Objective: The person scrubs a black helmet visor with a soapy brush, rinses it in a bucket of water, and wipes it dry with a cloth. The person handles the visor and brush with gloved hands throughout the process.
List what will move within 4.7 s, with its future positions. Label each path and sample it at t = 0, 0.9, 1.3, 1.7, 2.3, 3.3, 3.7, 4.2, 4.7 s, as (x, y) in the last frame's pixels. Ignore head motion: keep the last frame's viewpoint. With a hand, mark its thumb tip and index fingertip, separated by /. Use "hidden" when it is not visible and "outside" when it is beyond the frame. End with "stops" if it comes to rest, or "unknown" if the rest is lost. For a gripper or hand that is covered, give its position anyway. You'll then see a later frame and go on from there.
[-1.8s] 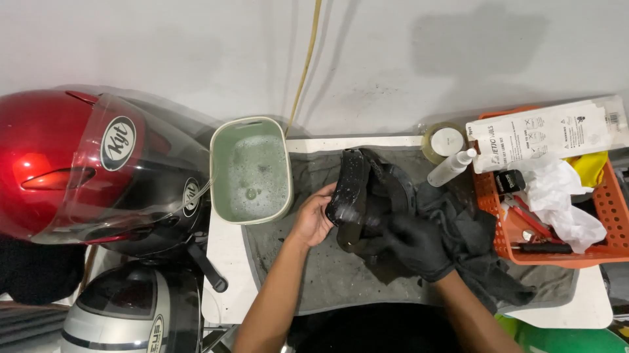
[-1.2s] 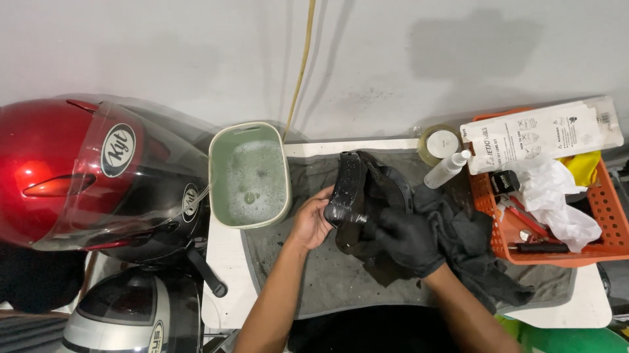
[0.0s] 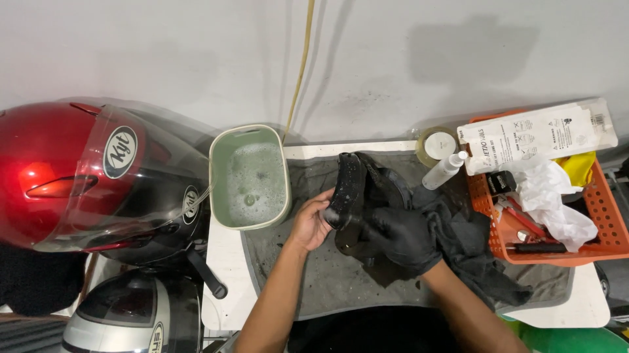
toothbrush: (360, 222) (363, 214) (360, 221) (361, 222) (368, 197) (368, 190) (365, 202) (356, 221) (360, 231)
right hand: (363, 226)/(372, 225) (377, 223)/(381, 207) (383, 229)/(387, 216) (381, 224)/(380, 211) (375, 194)/(376, 186) (380, 202)/(384, 186) (376, 213)/(379, 197) (373, 230)/(375, 221) (376, 238)/(378, 225)

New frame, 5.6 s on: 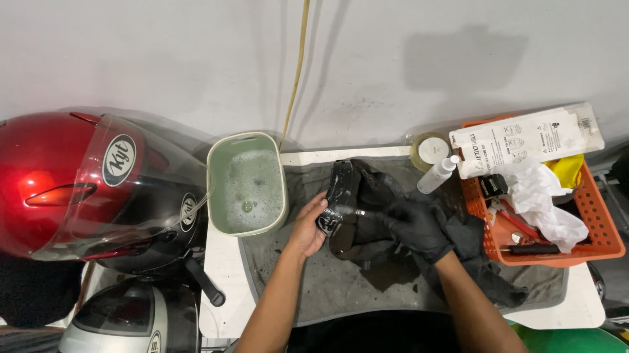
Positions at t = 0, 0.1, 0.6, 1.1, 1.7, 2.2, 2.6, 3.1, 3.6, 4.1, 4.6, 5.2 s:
toothbrush: (362, 213) (372, 193) (368, 192) (370, 183) (369, 176) (362, 195) (367, 201) (369, 179) (359, 199) (360, 183) (355, 181) (348, 178)
left hand: (324, 204)/(330, 192) (324, 203)/(331, 192) (326, 204)/(333, 193) (326, 207)/(333, 194) (327, 209)/(333, 196) (326, 213)/(333, 197) (324, 220)/(334, 200) (322, 223)/(333, 199) (323, 225)/(334, 201) (328, 214)/(333, 195) (338, 218)/(340, 196) (337, 225)/(332, 187)
right hand: (380, 219)/(382, 207) (392, 210)/(386, 195) (381, 191)/(384, 186) (383, 186)/(387, 180) (383, 180)/(384, 177) (374, 189)/(378, 190) (384, 197)/(384, 197) (382, 179)/(382, 180) (367, 195)/(369, 196) (375, 186)/(377, 180) (261, 180)/(261, 181) (353, 173)/(347, 176)

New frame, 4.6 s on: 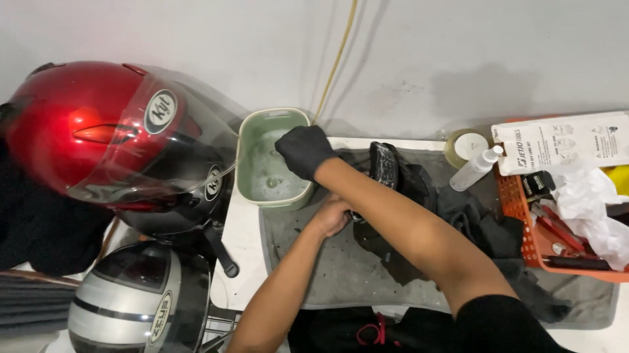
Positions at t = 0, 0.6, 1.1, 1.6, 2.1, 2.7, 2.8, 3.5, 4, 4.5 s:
black padded helmet liner: (391, 186) (386, 200) (389, 183) stops
toothbrush: (387, 161) (382, 151) (395, 166) (382, 186) (389, 182) (380, 185) (376, 187) (380, 189) (390, 166) (388, 174)
left hand: (362, 204)/(367, 182) (362, 208)/(360, 170) (375, 185)/(359, 158) (367, 192)/(354, 159) (367, 199)/(357, 159) (325, 167)/(356, 156) (325, 165)/(356, 153) (318, 162)/(355, 152) (333, 168)/(353, 154) (332, 166)/(355, 152)
right hand: (290, 153)/(290, 154) (388, 146)/(381, 150) (412, 175)/(413, 158) (406, 194)/(405, 178) (407, 191)/(407, 173) (398, 195)/(400, 178) (398, 199)/(398, 184) (408, 198)/(411, 181) (413, 184)/(417, 165) (408, 185)/(412, 168)

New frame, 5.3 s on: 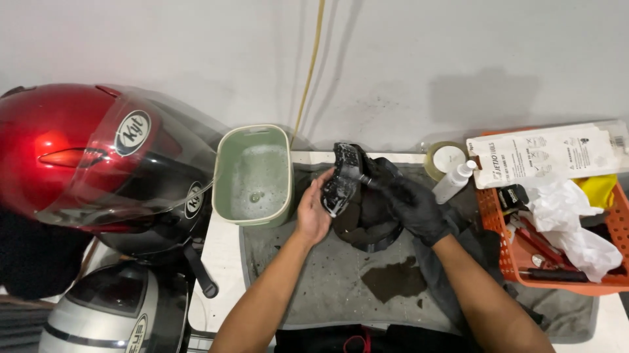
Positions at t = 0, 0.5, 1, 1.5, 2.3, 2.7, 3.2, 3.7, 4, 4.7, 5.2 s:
toothbrush: (367, 180) (368, 190) (358, 196) (359, 211) (371, 181) (360, 193) (363, 204) (367, 188) (367, 196) (366, 198) (361, 202)
left hand: (314, 182)/(333, 169) (297, 179)/(333, 166) (298, 179)/(334, 166) (297, 179)/(336, 165) (297, 179)/(328, 167) (294, 180)/(334, 166) (294, 181)/(333, 167) (289, 180)/(332, 164) (290, 179)/(330, 164) (295, 180)/(331, 166) (295, 180)/(333, 163)
right hand: (386, 193)/(390, 177) (388, 201)/(387, 184) (380, 206)/(379, 192) (378, 224)/(378, 202) (392, 200)/(397, 180) (379, 202)/(380, 187) (386, 206)/(387, 188) (388, 198)/(390, 182) (389, 206)/(392, 185) (386, 201)/(388, 186) (385, 209)/(383, 192)

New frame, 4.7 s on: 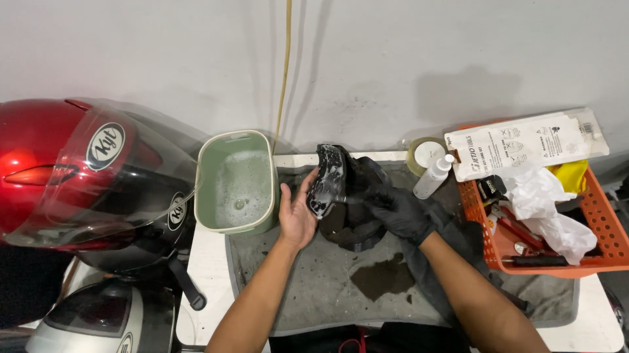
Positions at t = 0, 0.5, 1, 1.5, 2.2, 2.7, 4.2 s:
toothbrush: (350, 199) (345, 203) (346, 208) (350, 191) (357, 181) (352, 200) (348, 195)
left hand: (277, 186)/(313, 170) (276, 186)/(314, 166) (277, 187)/(319, 168) (275, 191)/(320, 170) (332, 204)/(323, 175) (328, 206)/(327, 187) (330, 199)/(322, 188)
right hand: (369, 201)/(371, 186) (368, 209)/(366, 192) (361, 214)/(364, 199) (372, 199)/(370, 186) (380, 185)/(379, 173) (373, 201)/(371, 191) (373, 199)/(375, 190)

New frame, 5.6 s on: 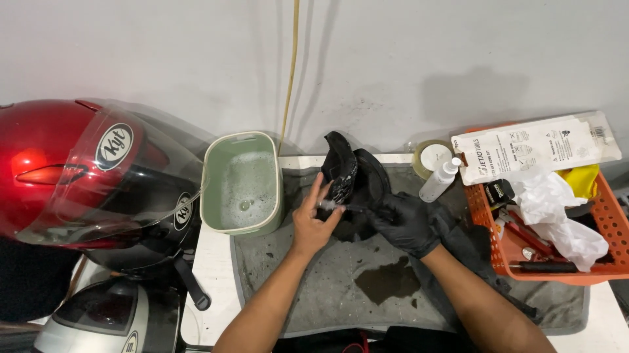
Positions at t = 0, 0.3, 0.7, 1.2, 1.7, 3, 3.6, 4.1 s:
black padded helmet liner: (355, 188) (354, 189) (355, 191) (353, 191) (351, 193) (348, 196) (344, 199) (343, 200)
toothbrush: (349, 208) (352, 199) (361, 195) (349, 207) (350, 208) (354, 202) (346, 219) (344, 203)
left hand: (341, 206)/(319, 173) (340, 205)/(315, 172) (339, 205)/(320, 174) (315, 205)/(313, 177) (311, 194)/(314, 177) (311, 190)/(321, 186) (306, 206)/(314, 187) (304, 206)/(312, 187)
right hand: (367, 211)/(375, 205) (370, 201)/(377, 199) (380, 198)/(385, 190) (370, 203)/(375, 193) (370, 206)/(373, 196) (376, 203)/(374, 192) (370, 219)/(370, 202) (379, 225)/(374, 204)

